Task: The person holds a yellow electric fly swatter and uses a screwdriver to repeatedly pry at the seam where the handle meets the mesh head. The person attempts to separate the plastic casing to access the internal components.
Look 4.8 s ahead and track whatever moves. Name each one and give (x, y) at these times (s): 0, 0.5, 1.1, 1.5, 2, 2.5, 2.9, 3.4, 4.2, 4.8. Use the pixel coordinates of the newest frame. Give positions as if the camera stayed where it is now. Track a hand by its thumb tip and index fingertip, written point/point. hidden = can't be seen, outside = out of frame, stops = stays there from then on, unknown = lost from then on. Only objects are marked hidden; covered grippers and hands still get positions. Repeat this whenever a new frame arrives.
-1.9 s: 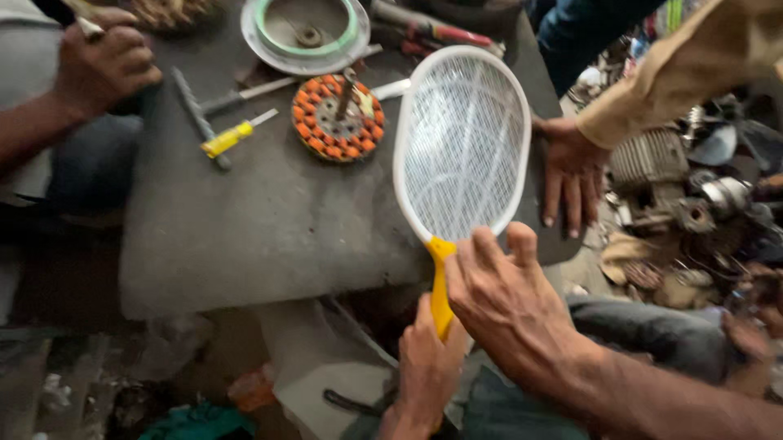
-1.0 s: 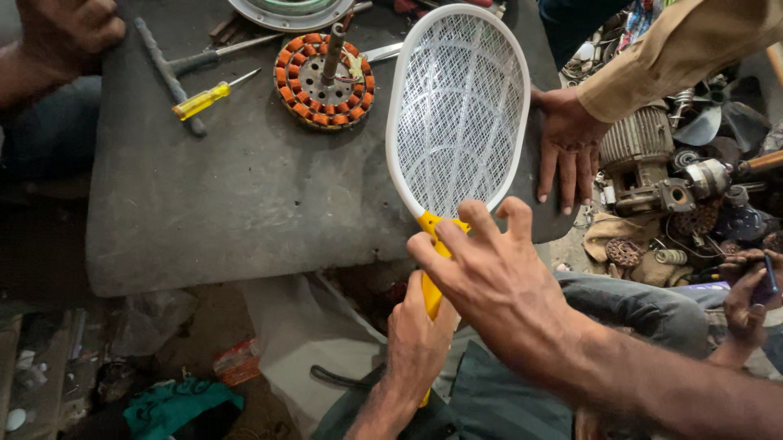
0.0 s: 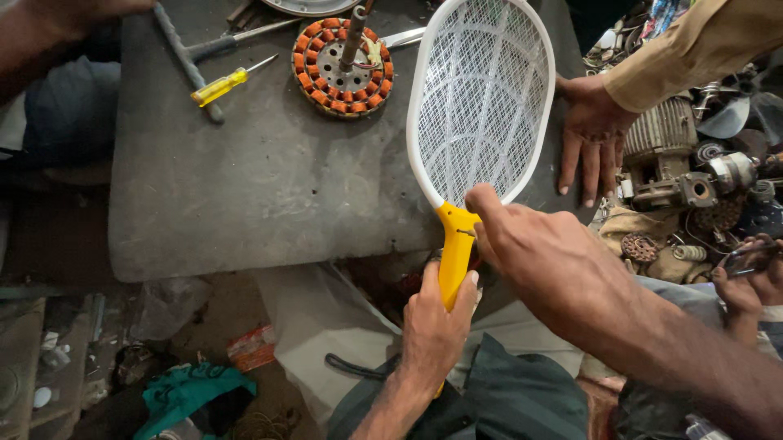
yellow electric fly swatter with white mesh head: (475, 152) (476, 148) (475, 150) (478, 148) (480, 148) (483, 148) (486, 151) (491, 153) (480, 155) (484, 155)
clear tester screwdriver with red cap: (473, 235) (481, 232) (481, 235) (490, 239) (506, 227) (495, 228) (493, 224) (490, 222) (468, 215) hidden
right hand: (473, 253)/(482, 218) (473, 250)/(485, 221) (474, 260)/(482, 221) (476, 255)/(484, 215) (495, 243)/(501, 220) (487, 243)/(486, 218) (481, 250)/(473, 219) (478, 231)/(496, 227) (468, 215)/(482, 248) (482, 242)/(489, 240)

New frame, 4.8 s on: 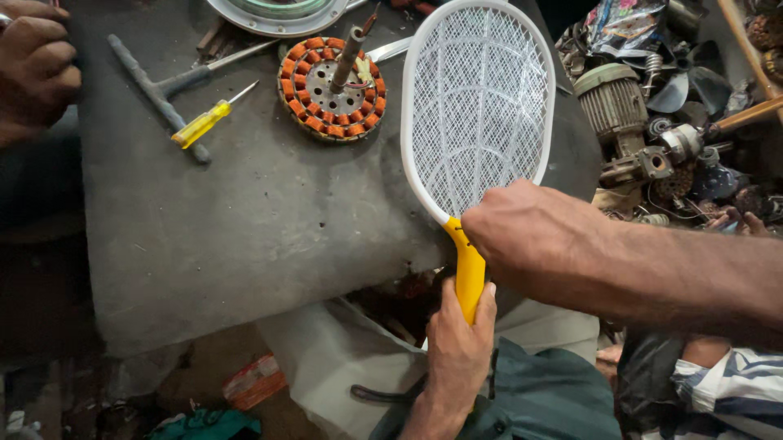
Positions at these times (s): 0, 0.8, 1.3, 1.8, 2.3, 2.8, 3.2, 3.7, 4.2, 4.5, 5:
yellow electric fly swatter with white mesh head: (475, 163) (532, 202) (482, 157) (477, 152) (479, 152) (481, 152) (489, 147) (484, 150) (496, 148) (484, 149) (486, 151)
clear tester screwdriver with red cap: hidden hidden (497, 209) (498, 214) (498, 214) (503, 215) (482, 216) (491, 219) (490, 217) (474, 216) (480, 218)
left hand: (493, 291)/(474, 290) (496, 289)/(475, 274) (495, 277)/(486, 283) (492, 272)/(486, 288) (495, 271)/(487, 284) (494, 274)/(485, 275) (497, 274)/(479, 266) stops
right hand: (496, 257)/(502, 253) (530, 285)/(533, 275) (478, 224)/(486, 194) (490, 231)/(505, 206) (487, 228)/(506, 210) (481, 224)/(504, 209) (492, 235)/(501, 227) (492, 245)/(495, 226) (503, 243)/(502, 222) (525, 249)/(485, 211) (513, 243)/(499, 219)

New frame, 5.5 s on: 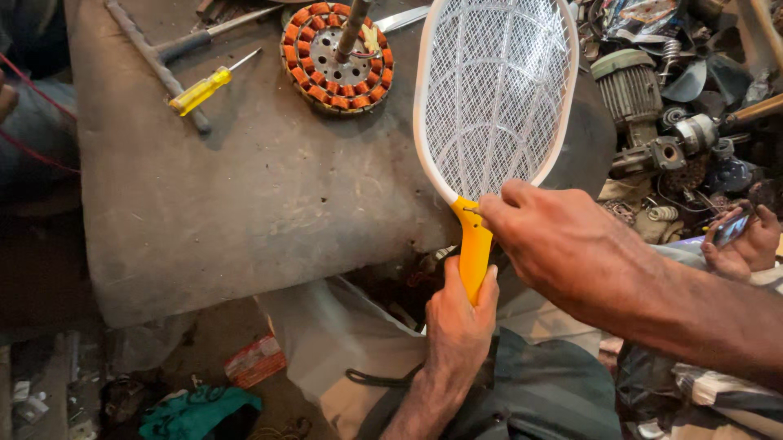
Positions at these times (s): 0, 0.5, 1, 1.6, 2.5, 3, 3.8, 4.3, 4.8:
yellow electric fly swatter with white mesh head: (489, 143) (483, 146) (488, 141) (489, 140) (463, 143) (455, 137) (464, 143) (466, 150) (475, 143)
clear tester screwdriver with red cap: (477, 211) (475, 214) (483, 200) (476, 207) (580, 252) (577, 239) (514, 223) (502, 216) (478, 210)
left hand: (496, 271)/(476, 270) (495, 270)/(475, 261) (499, 266)/(476, 264) (501, 267)/(476, 261) (489, 265)/(482, 273) (497, 264)/(490, 263) (501, 268)/(502, 275) (505, 272)/(492, 268) (498, 276)/(485, 262)
right hand: (511, 246)/(490, 210) (514, 245)/(499, 219) (513, 243)/(481, 209) (510, 235)/(506, 218) (569, 265)/(576, 238) (568, 243)/(586, 224) (503, 232)/(518, 211) (492, 232)/(495, 200) (527, 242)/(484, 202)

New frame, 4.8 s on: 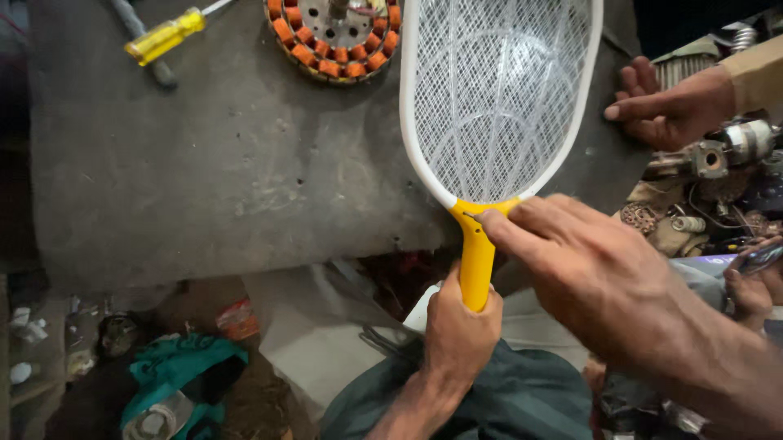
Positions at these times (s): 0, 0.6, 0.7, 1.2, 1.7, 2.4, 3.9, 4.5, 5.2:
yellow electric fly swatter with white mesh head: (492, 134) (483, 145) (483, 148) (493, 153) (498, 145) (496, 140) (496, 148) (505, 147) (485, 157)
clear tester screwdriver with red cap: (477, 218) (506, 231) (502, 231) (472, 240) hidden hidden hidden (525, 230) (526, 231)
left hand: (492, 286)/(481, 269) (491, 278)/(480, 273) (488, 281)/(485, 283) (506, 283)/(488, 274) (509, 277)/(489, 266) (509, 277)/(491, 262) (495, 293)/(470, 276) (521, 280)/(500, 269) (520, 251)/(517, 269)
right hand: (528, 262)/(485, 210) (503, 255)/(507, 231) (505, 273)/(497, 235) (471, 255)/(500, 261) (509, 263)/(508, 241) (498, 245)/(494, 224) (408, 277)/(436, 266) (512, 245)/(526, 208) (513, 247)/(528, 218)

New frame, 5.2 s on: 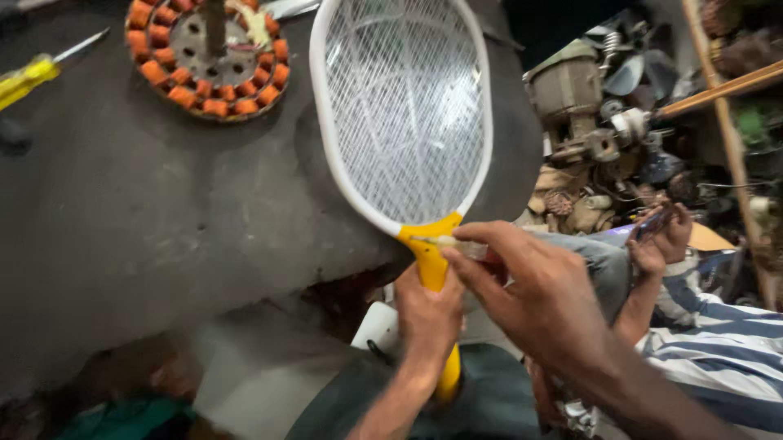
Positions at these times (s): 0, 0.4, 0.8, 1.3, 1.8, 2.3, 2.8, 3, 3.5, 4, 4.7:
yellow electric fly swatter with white mesh head: (415, 165) (422, 158) (422, 159) (425, 155) (434, 156) (427, 158) (438, 150) (437, 154) (430, 155) (420, 148) (421, 146)
clear tester screwdriver with red cap: (465, 247) (467, 251) (466, 250) (451, 245) (436, 235) (467, 236) (442, 228) (440, 229) (430, 226) stops
left hand: (462, 258)/(462, 275) (458, 257)/(458, 259) (460, 252)/(457, 252) (463, 253)/(456, 255) (468, 254)/(459, 253) (464, 257)/(458, 248) (466, 253)/(456, 252) (466, 255)/(457, 254) (463, 254)/(455, 247) (463, 255)/(453, 244) (472, 249)/(448, 242)
right hand: (454, 265)/(465, 233) (459, 271)/(459, 236) (455, 269)/(459, 236) (465, 273)/(454, 232) (495, 273)/(446, 226) (446, 242)/(459, 227) (455, 248)/(488, 253) (463, 246)/(488, 249) (473, 246)/(465, 225) (465, 245)/(457, 225) (460, 254)/(463, 239)

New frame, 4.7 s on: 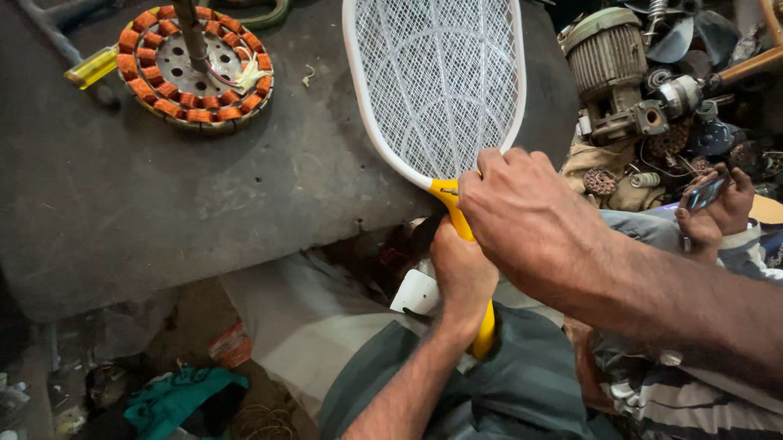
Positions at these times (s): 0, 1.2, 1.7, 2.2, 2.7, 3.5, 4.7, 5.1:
right hand: (485, 216)/(487, 202) (476, 217)/(466, 193) (489, 211)/(479, 177) (471, 223)/(461, 187) (473, 222)/(465, 191) (482, 209)/(486, 188) (475, 207)/(473, 185) (466, 212)/(469, 188)

